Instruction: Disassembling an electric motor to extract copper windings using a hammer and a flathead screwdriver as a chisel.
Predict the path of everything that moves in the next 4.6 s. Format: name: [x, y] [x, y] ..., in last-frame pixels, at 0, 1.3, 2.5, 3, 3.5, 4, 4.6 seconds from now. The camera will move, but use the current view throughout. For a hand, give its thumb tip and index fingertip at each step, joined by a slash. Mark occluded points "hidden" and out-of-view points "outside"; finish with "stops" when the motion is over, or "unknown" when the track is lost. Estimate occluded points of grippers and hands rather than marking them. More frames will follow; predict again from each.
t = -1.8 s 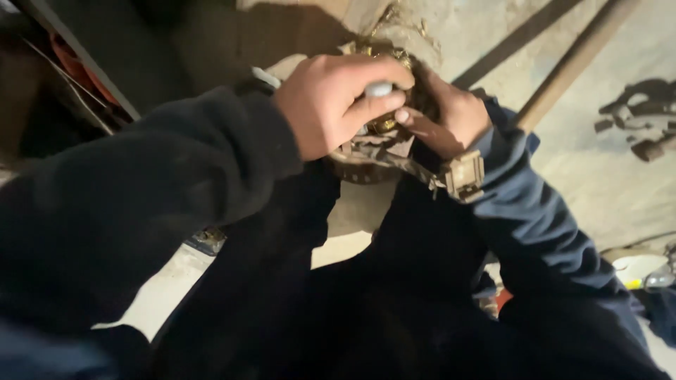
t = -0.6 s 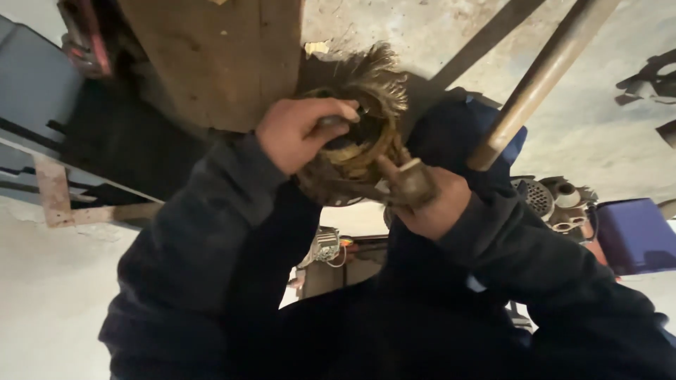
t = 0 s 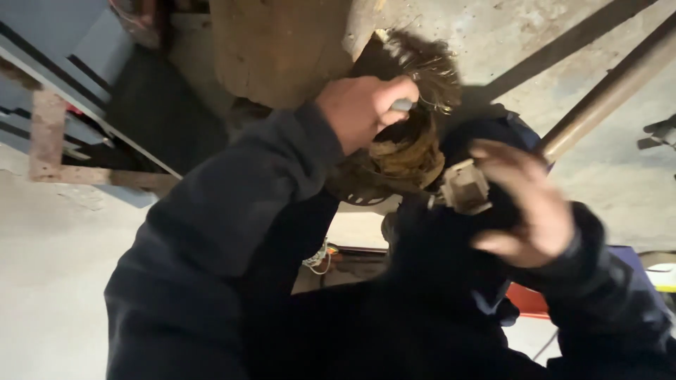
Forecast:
electric motor stator with copper windings and connector: [389, 146] [379, 149] [410, 145] [393, 161] stops
flathead screwdriver with gray end: [397, 107] [392, 117] [407, 114] [413, 134] [415, 126] [414, 134] [417, 114]
wooden-handled hammer: [623, 79] [623, 79] [623, 79] [623, 79] [623, 79] [623, 79] [658, 76]
left hand: [401, 114]/[407, 96] [399, 126]/[405, 109] [415, 118]/[426, 98] [415, 134]/[432, 121] [406, 129]/[427, 120] [404, 128]/[422, 123] [410, 119]/[420, 109]
right hand: [473, 226]/[485, 170] [407, 226]/[404, 184] [420, 227]/[455, 173] [419, 212]/[458, 168] [416, 222]/[426, 189] [528, 193]/[533, 184] [604, 123]/[613, 110]

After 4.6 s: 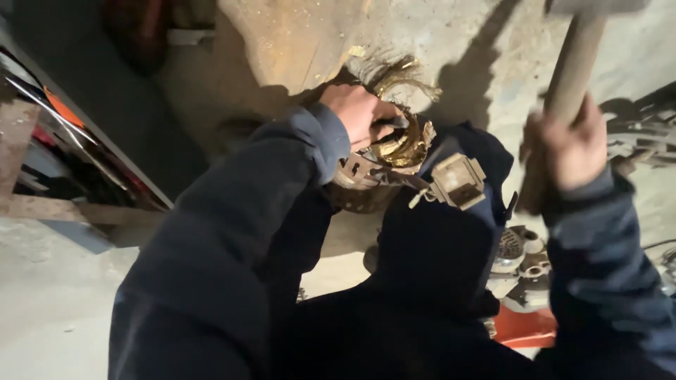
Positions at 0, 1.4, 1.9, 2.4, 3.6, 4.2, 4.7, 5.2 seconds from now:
flathead screwdriver with gray end: [393, 122] [387, 128] [400, 116] [414, 133] [403, 141] [403, 149] [385, 143] [395, 139]
wooden-handled hammer: [574, 69] [456, 163] [454, 158] [462, 149] [472, 147] [470, 145] [463, 181] [573, 201]
left hand: [387, 126]/[395, 119] [372, 131]/[382, 124] [402, 127]/[409, 112] [418, 140]/[428, 124] [397, 141]/[404, 139] [393, 133]/[388, 143] [372, 151]/[402, 142] [385, 145]/[394, 135]
right hand: [544, 113]/[549, 106] [453, 215]/[482, 171] [458, 209]/[470, 167] [461, 204]/[471, 165] [473, 210]/[483, 170] [475, 204]/[484, 165] [488, 218]/[500, 174] [511, 231]/[559, 196]

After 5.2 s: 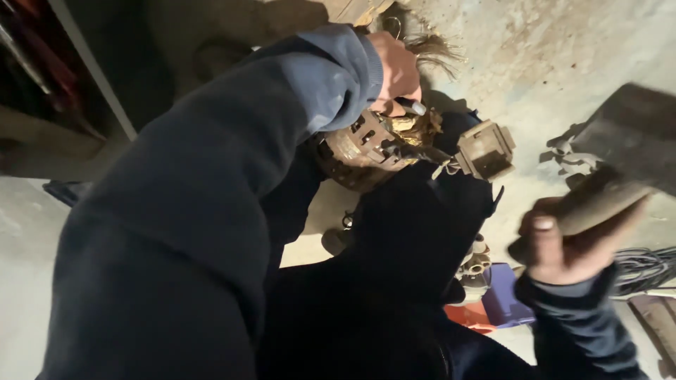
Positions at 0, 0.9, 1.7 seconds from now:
flathead screwdriver with gray end: [412, 107] [405, 107] [400, 96]
wooden-handled hammer: [618, 177] [531, 170] [584, 178]
left hand: [402, 110]/[411, 102] [383, 99]/[385, 84] [391, 102]/[394, 81]
right hand: [522, 212]/[580, 180] [484, 215]/[538, 189] [504, 201]/[583, 178]

